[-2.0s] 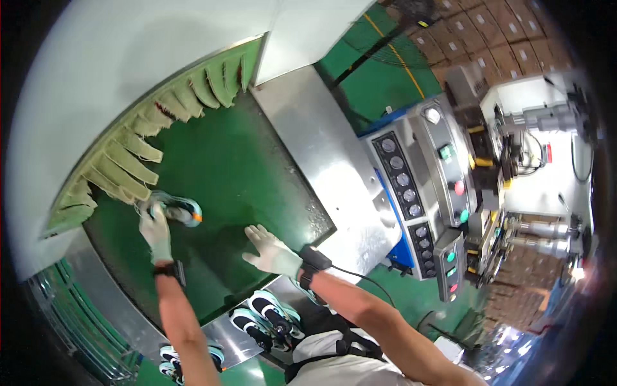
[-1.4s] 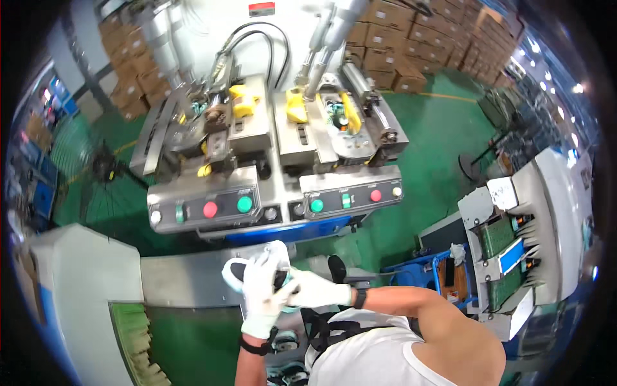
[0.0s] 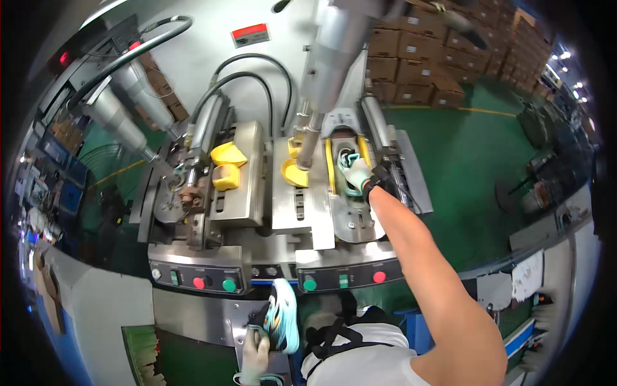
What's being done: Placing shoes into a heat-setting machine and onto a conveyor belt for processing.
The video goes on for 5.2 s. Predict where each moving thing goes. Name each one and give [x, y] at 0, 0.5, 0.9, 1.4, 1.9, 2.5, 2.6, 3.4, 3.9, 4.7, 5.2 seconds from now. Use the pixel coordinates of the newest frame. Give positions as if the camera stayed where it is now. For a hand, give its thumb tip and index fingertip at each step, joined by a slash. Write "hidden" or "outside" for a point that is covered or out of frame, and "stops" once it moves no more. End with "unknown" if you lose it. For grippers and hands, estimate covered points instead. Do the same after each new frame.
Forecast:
black, white and mint sneaker: [351, 170] [353, 167] [362, 155] stops
black, white and mint sneaker: [281, 317] [261, 361] [263, 363] [257, 363] [267, 368] [268, 364] [270, 362] [491, 331] [527, 364] [538, 351] [538, 351]
black, white and mint sneaker: [252, 381] [252, 381] [254, 380] [257, 375] [251, 378] [252, 372] [254, 372] [439, 329] [537, 314] [541, 311] hidden
left hand: [267, 339]/[263, 331] [273, 367]/[261, 371] [275, 378]/[261, 378] [276, 377]/[256, 380] [271, 383]/[253, 384] [268, 378]/[249, 381] [269, 377]/[251, 378] [411, 355]/[415, 331] [521, 324]/[533, 298] [490, 339]/[502, 320] [359, 342]/[352, 330]
right hand: [348, 165]/[354, 164] [341, 168]/[348, 157] [323, 295]/[311, 272] [271, 374]/[266, 358] [281, 382]/[278, 365] [279, 375]/[279, 363] [282, 373]/[283, 361] [475, 355]/[478, 332] [511, 368]/[518, 370] [521, 346]/[534, 344] [423, 338]/[424, 323]

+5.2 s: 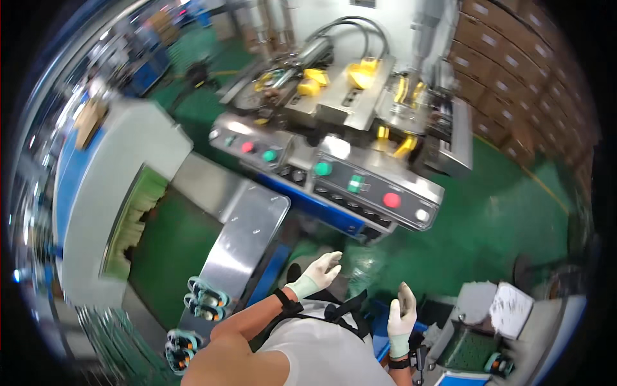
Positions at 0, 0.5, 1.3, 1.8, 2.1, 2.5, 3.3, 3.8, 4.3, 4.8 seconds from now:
black, white and mint sneaker: hidden [273, 84] [273, 84] [273, 84] [273, 84] [273, 84] [287, 87] [256, 81] [224, 238] [233, 240]
black, white and mint sneaker: hidden hidden [153, 199] [166, 206] [174, 209] [210, 217] [328, 141] [297, 111] [305, 89] [312, 65]
left hand: [338, 268]/[339, 253] [242, 251]/[242, 245] [153, 206]/[150, 204] [163, 204]/[161, 204] [179, 221]/[175, 218] [204, 223]/[206, 218] [291, 94]/[286, 84] [248, 87]/[243, 78] [222, 238]/[215, 240] [237, 250]/[227, 254]
right hand: [396, 301]/[405, 285] [315, 248]/[319, 240] [381, 317]/[395, 315] [369, 311]/[384, 307] [335, 277]/[343, 274] [232, 224]/[233, 227] [330, 165]/[331, 155] [302, 127]/[307, 126] [302, 89]/[308, 90] [298, 78]/[301, 80]

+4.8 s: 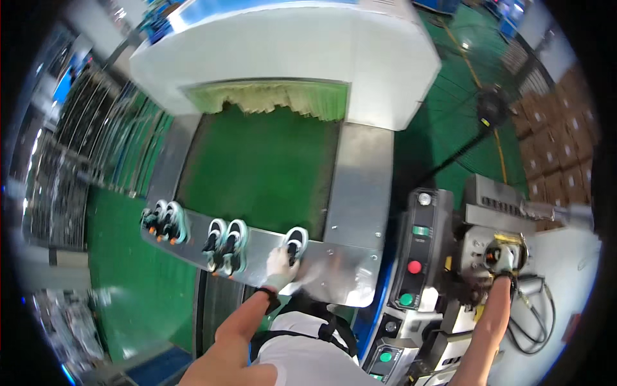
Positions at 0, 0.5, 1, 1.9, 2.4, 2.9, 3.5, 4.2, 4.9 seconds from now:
black, white and mint sneaker: [450, 377] [450, 377] [450, 377] [450, 377] [450, 377] [450, 377] [459, 331] [340, 304] [323, 268]
black, white and mint sneaker: [292, 250] [280, 257] stops
black, white and mint sneaker: [501, 257] [484, 243] hidden hidden hidden hidden hidden hidden hidden
black, white and mint sneaker: hidden hidden hidden [204, 116] [270, 215] outside outside [445, 356] [452, 373]
left hand: [284, 262]/[273, 251] [277, 212]/[278, 200] [208, 101]/[207, 99] [220, 121]/[218, 116] [268, 219]/[274, 212] outside [449, 347]/[456, 340] [324, 287]/[334, 271] [300, 274]/[305, 258]
right hand: [487, 236]/[485, 239] [385, 295]/[413, 280] [337, 342]/[354, 335] [296, 383]/[304, 385] [278, 288]/[305, 284] outside/[375, 379] outside [445, 351]/[444, 357] [372, 342]/[396, 338]

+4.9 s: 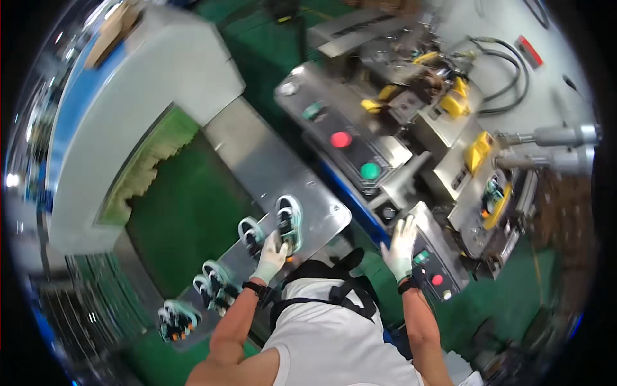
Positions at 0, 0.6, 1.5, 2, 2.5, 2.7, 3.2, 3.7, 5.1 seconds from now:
black, white and mint sneaker: [288, 224] [297, 220] outside outside outside hidden hidden hidden hidden
black, white and mint sneaker: [254, 238] [262, 234] outside outside hidden hidden hidden hidden hidden
black, white and mint sneaker: hidden hidden hidden hidden hidden hidden [162, 147] [166, 160] [442, 225]
left hand: [282, 246]/[272, 230] [268, 255]/[252, 237] [403, 385]/[419, 379] outside [323, 254]/[313, 231] [227, 211]/[224, 208] [166, 151]/[163, 146] [176, 161]/[169, 156] [383, 87]/[378, 68]
right hand: [393, 239]/[408, 216] [287, 242]/[300, 231] outside outside [384, 318]/[389, 310] [369, 296]/[373, 289] [391, 319]/[396, 318] [381, 308]/[386, 305] [424, 265]/[416, 237]

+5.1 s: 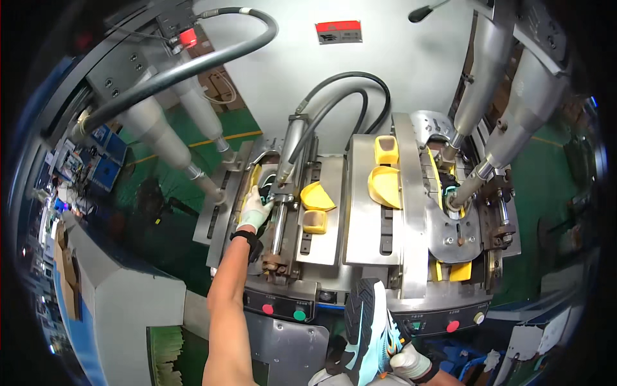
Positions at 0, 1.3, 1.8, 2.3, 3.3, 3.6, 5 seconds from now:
black, white and mint sneaker: [264, 193] outside [289, 382] [300, 382] [300, 382] [300, 382] hidden
black, white and mint sneaker: [450, 191] hidden hidden hidden hidden hidden [459, 223]
black, white and mint sneaker: [369, 333] [271, 201] [242, 222] hidden hidden hidden hidden
black, white and mint sneaker: hidden hidden hidden hidden hidden outside [470, 349]
left hand: [272, 203]/[256, 188] outside outside/[292, 383] [204, 375]/[198, 371] [185, 384]/[183, 384] outside [416, 205]/[403, 196]
right hand: [387, 356]/[376, 327] [278, 201]/[279, 190] [279, 289]/[267, 263] [323, 337]/[304, 320] [406, 368]/[416, 359] [382, 365]/[391, 351] [476, 355]/[466, 344]

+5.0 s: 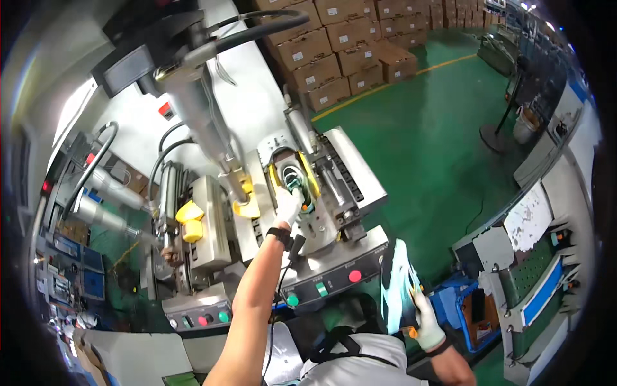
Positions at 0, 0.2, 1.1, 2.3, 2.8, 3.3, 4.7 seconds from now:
black, white and mint sneaker: hidden hidden hidden [282, 379] [296, 344] [495, 282] hidden
black, white and mint sneaker: [297, 188] [293, 190] [273, 371] [281, 353] [317, 349] [523, 331] hidden
black, white and mint sneaker: [399, 289] [398, 294] [291, 185] hidden hidden hidden hidden
left hand: [277, 193]/[266, 192] [293, 191]/[283, 188] [270, 380]/[260, 374] [294, 385]/outside [307, 365]/[292, 353] [484, 313]/[493, 283] outside
right hand: [408, 292]/[394, 286] [412, 307]/[406, 289] [287, 185]/[300, 176] [288, 362]/[284, 348] [320, 352]/[324, 356] [515, 338]/[523, 334] [372, 318]/[376, 307]

